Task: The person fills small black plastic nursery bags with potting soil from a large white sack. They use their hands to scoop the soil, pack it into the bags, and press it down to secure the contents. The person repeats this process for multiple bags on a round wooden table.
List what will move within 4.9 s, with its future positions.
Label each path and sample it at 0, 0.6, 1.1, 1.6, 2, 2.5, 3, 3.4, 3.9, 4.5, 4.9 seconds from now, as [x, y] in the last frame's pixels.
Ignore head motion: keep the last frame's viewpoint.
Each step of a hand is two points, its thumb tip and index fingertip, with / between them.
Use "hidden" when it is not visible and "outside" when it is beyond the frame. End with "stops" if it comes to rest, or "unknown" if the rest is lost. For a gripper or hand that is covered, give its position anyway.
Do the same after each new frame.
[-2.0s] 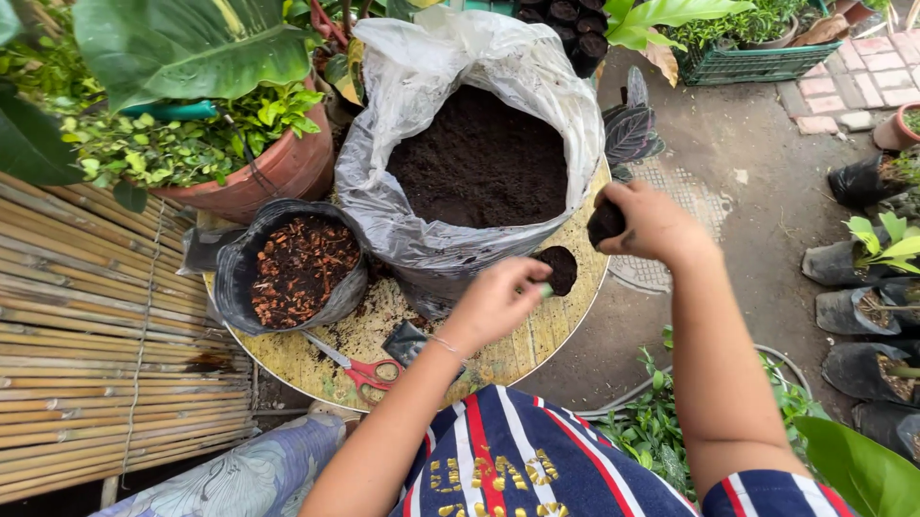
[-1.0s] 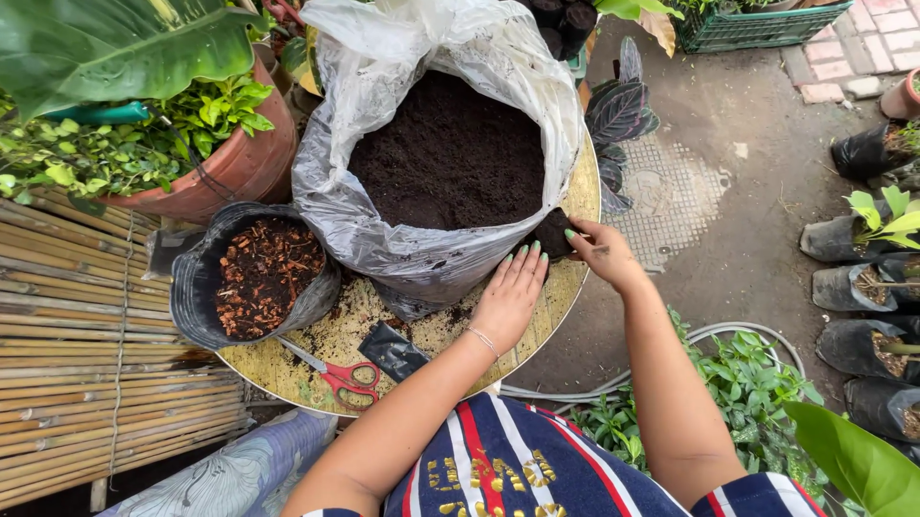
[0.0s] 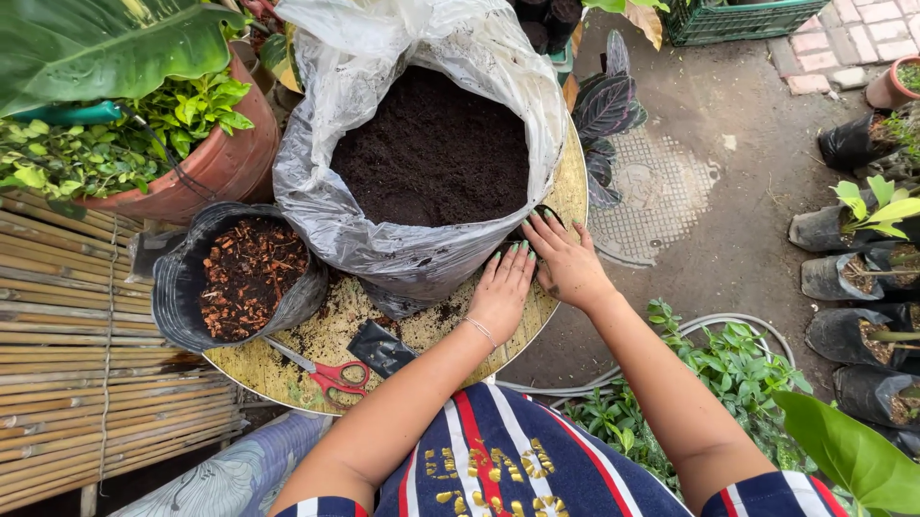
small soil-filled black nursery bag: [545, 221] [533, 237] stops
small soil-filled black nursery bag: [515, 250] [500, 269] stops
black plastic nursery bag: [379, 349] [379, 349] [360, 358] [331, 358] [320, 361] [306, 324] [185, 276] [154, 190] [219, 204] [91, 240] [73, 272]
left hand: [517, 294]/[529, 254] [426, 317]/[427, 298] [416, 397]/[399, 370] [335, 350]/[337, 347] [336, 345]/[338, 343] [279, 349]/[265, 352] [197, 243]/[175, 224] [175, 207]/[181, 168] [238, 255]/[255, 209] [121, 255]/[138, 203] [77, 276]/[97, 236]
right hand: [545, 269]/[528, 224] [563, 274]/[547, 223] [472, 286]/[449, 268] [402, 314]/[389, 295] [346, 371]/[323, 317] [369, 291]/[346, 252] [283, 292]/[256, 276] [244, 210]/[237, 179] [285, 268]/[285, 251] [208, 255]/[210, 233] [247, 256]/[241, 230]

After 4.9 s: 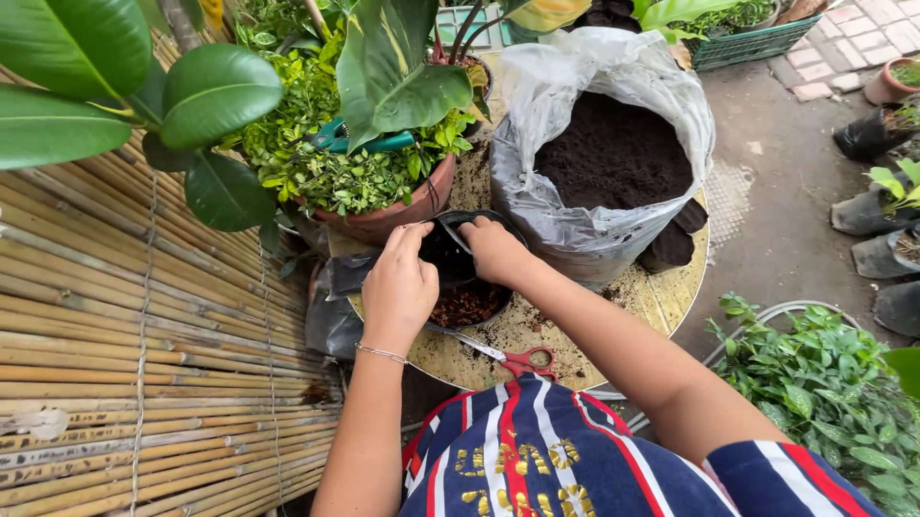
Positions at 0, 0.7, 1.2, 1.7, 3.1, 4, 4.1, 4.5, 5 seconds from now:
black plastic nursery bag: [447, 251] [428, 258] [434, 259] [439, 266] [455, 255] [444, 264] [445, 263] [447, 261] [439, 259]
left hand: [420, 263]/[429, 229] [403, 271]/[405, 234] [407, 276]/[412, 239] [411, 280]/[422, 246] [452, 268]/[443, 236] [420, 260]/[416, 240] [424, 264]/[417, 241] [423, 264]/[426, 242] [433, 268]/[424, 241]
right hand: [466, 255]/[458, 234] [447, 310]/[432, 254] [466, 328]/[464, 282] [469, 262]/[460, 238] [460, 248]/[446, 234] [484, 279]/[484, 269] [490, 271]/[485, 263] [454, 230]/[448, 210] [441, 263]/[428, 243]

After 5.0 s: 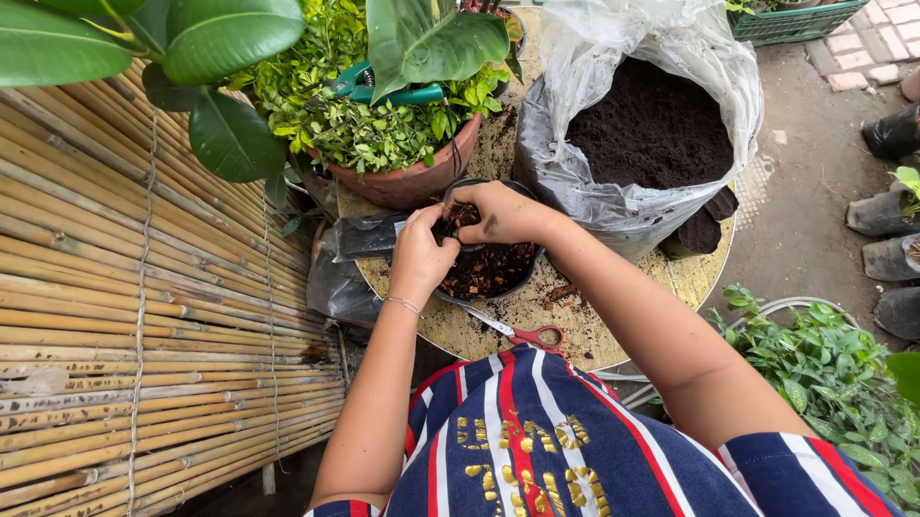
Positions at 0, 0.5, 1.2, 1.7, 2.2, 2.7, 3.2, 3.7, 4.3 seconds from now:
left hand: [450, 238]/[441, 210] [450, 245]/[442, 211] [433, 250]/[439, 229] [430, 245]/[437, 214] [433, 234]/[439, 203] [432, 240]/[439, 208] [447, 245]/[449, 210] stops
right hand: [460, 233]/[447, 211] [467, 239]/[452, 212] [489, 197]/[471, 185] [470, 265]/[447, 228] [454, 287]/[429, 246] [475, 267]/[457, 243] [496, 265]/[469, 232] [461, 203]/[456, 185] [463, 237]/[459, 221]

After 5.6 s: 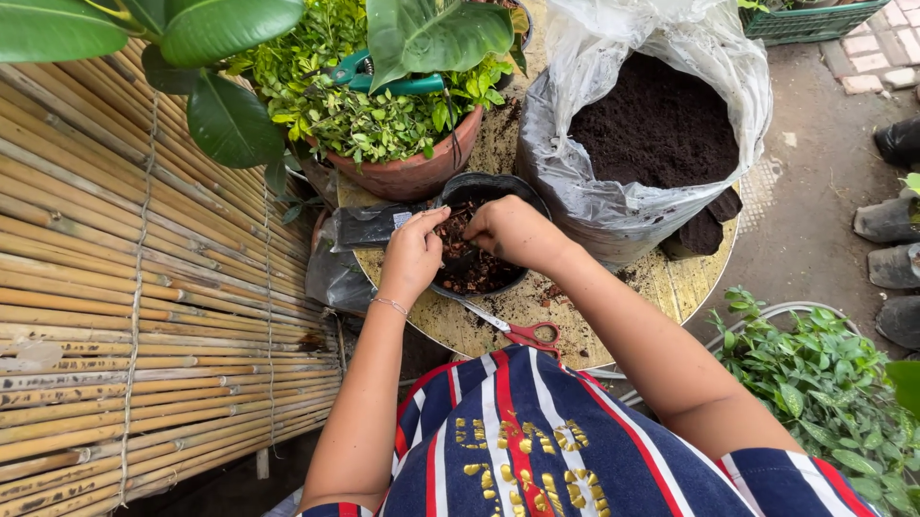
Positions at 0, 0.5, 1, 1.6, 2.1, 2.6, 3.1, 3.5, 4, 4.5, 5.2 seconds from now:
black plastic nursery bag: [460, 234] [459, 236] [455, 241] [457, 242] [453, 236] [459, 240] [463, 230] [539, 177] [596, 115] [608, 107] [626, 131]
left hand: [432, 233]/[447, 209] [428, 241]/[442, 211] [427, 245]/[437, 211] [429, 247]/[439, 210] [426, 249]/[439, 215] [438, 251]/[446, 220] [437, 245]/[446, 214] [521, 171]/[528, 140] [583, 128]/[578, 86] [596, 123]/[589, 78] [609, 136]/[615, 109]
right hand: [484, 240]/[468, 230] [482, 258]/[456, 258] [480, 236]/[447, 220] [471, 254]/[437, 234] [494, 250]/[475, 240] [482, 267]/[457, 254] [488, 256]/[480, 253] [589, 209]/[568, 186] [636, 120]/[638, 92] [573, 144]/[573, 103] [652, 130]/[649, 100]

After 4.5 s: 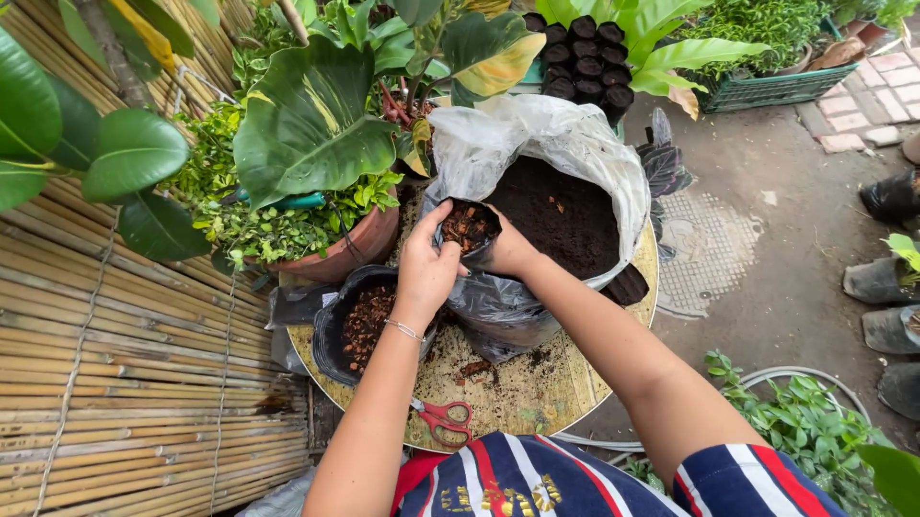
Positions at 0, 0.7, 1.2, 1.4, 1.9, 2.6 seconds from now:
black plastic nursery bag: [469, 230] [514, 238] [511, 236] [514, 241] [513, 252] [506, 242]
left hand: [456, 245]/[452, 204] [495, 244]/[505, 217] [509, 275]/[492, 187] [509, 287]/[498, 195] [517, 285]/[511, 222] [512, 267]/[492, 219]
right hand: [463, 251]/[463, 214] [540, 236]/[534, 210] [544, 242]/[540, 217] stops

